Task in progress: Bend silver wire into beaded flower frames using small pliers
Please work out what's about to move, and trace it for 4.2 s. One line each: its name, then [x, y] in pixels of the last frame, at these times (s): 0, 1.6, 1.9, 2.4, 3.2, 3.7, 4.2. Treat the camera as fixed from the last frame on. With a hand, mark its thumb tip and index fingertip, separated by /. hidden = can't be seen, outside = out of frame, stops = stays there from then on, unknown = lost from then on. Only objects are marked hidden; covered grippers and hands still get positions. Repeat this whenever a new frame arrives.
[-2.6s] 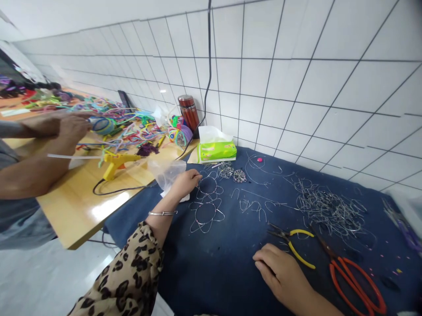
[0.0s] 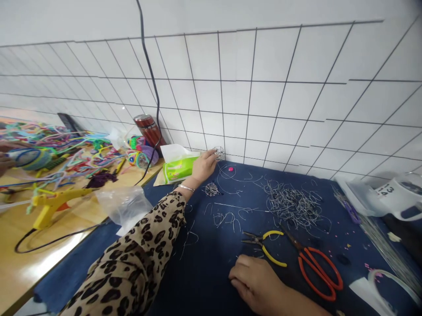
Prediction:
round silver wire ornament: [212, 190] [211, 178] [212, 175] [219, 184] [243, 216] [246, 224] [252, 215]
tangled silver wire ornament: [217, 154] [215, 165] stops
left hand: [217, 161]/[219, 157] [208, 181]/[206, 183] [206, 175]/[212, 175] [216, 190]/[222, 183] [242, 229]/[240, 226] [246, 234]/[245, 235] [239, 215]/[238, 216]
right hand: [236, 283]/[232, 284] [235, 281]/[231, 283] [235, 283]/[232, 285] [240, 277]/[233, 277] [246, 224]/[248, 214] [250, 231]/[248, 222] [263, 223]/[260, 213]

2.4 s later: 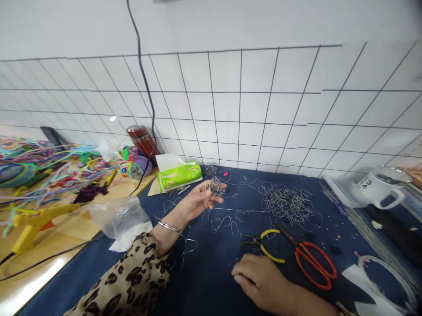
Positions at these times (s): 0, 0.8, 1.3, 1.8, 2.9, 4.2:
round silver wire ornament: [216, 187] [240, 217] [242, 226] [248, 216] [239, 216] [191, 186]
left hand: [213, 192]/[218, 185] [240, 227]/[238, 224] [244, 231]/[243, 233] [237, 215]/[236, 216] [233, 214]/[232, 211] [200, 206]/[203, 202]
right hand: [241, 275]/[234, 276] [243, 222]/[245, 213] [248, 229]/[245, 221] [259, 221]/[256, 211] [252, 221]/[250, 212] [275, 250]/[267, 241]

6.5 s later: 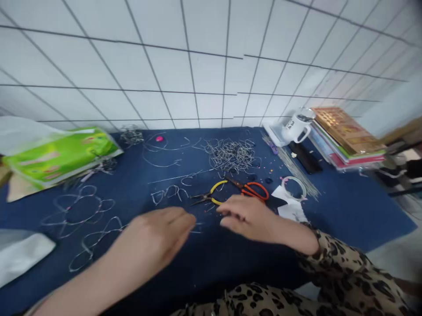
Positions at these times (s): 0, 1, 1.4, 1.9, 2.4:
short silver wire piece: [196, 225] [204, 229] [204, 228] [199, 218] [200, 217]
left hand: [193, 230]/[198, 230] [199, 235]/[198, 236] [199, 232]/[202, 231] [192, 219]/[195, 222] [195, 219]/[196, 224]
right hand: [225, 221]/[220, 212] [210, 232]/[209, 237] [211, 231]/[202, 234] [206, 227]/[200, 214] [205, 227]/[200, 214]

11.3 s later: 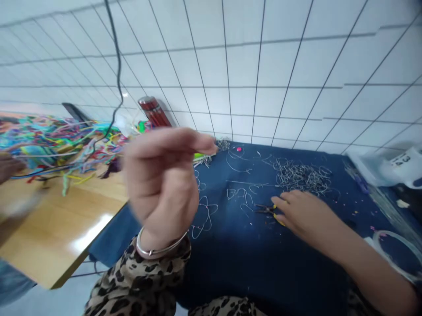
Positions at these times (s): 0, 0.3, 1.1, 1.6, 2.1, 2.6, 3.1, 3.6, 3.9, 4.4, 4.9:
short silver wire piece: hidden hidden hidden [271, 218] [271, 221] [269, 219] [269, 217] [271, 216] [266, 217] [261, 206] [256, 212]
right hand: [280, 217]/[273, 205] [282, 229]/[270, 215] [278, 229]/[272, 218] [279, 227]/[275, 215] [276, 226]/[272, 227] [275, 221]/[269, 223] [275, 221]/[268, 219] [274, 218]/[268, 214] [267, 222]/[264, 220] [265, 209]/[260, 209] [264, 214]/[258, 214]

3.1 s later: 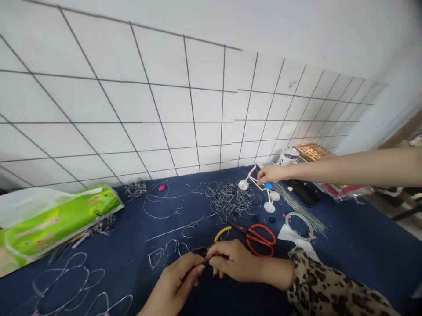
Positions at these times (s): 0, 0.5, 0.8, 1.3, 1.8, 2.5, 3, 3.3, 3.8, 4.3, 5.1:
short silver wire piece: [206, 261] [208, 258] [200, 267] [192, 256] [185, 270] [185, 275] [185, 279] [187, 268] [187, 274] [186, 272] [184, 275]
left hand: [202, 267]/[207, 271] [201, 273]/[207, 264] [196, 268]/[203, 262] [188, 252]/[190, 256] [181, 264]/[184, 269] [179, 273]/[180, 280] [182, 275]/[185, 282] [181, 275]/[186, 265] [182, 276]/[186, 265] [183, 275]/[186, 275] [181, 278]/[185, 276]
right hand: [212, 262]/[206, 264] [212, 258]/[205, 256] [201, 274]/[199, 272] [197, 256]/[193, 259] [195, 266]/[190, 269] [192, 269]/[193, 268] [188, 278]/[192, 276] [192, 264]/[194, 265] [189, 272]/[192, 276] [190, 269]/[194, 273] [190, 274]/[188, 274]

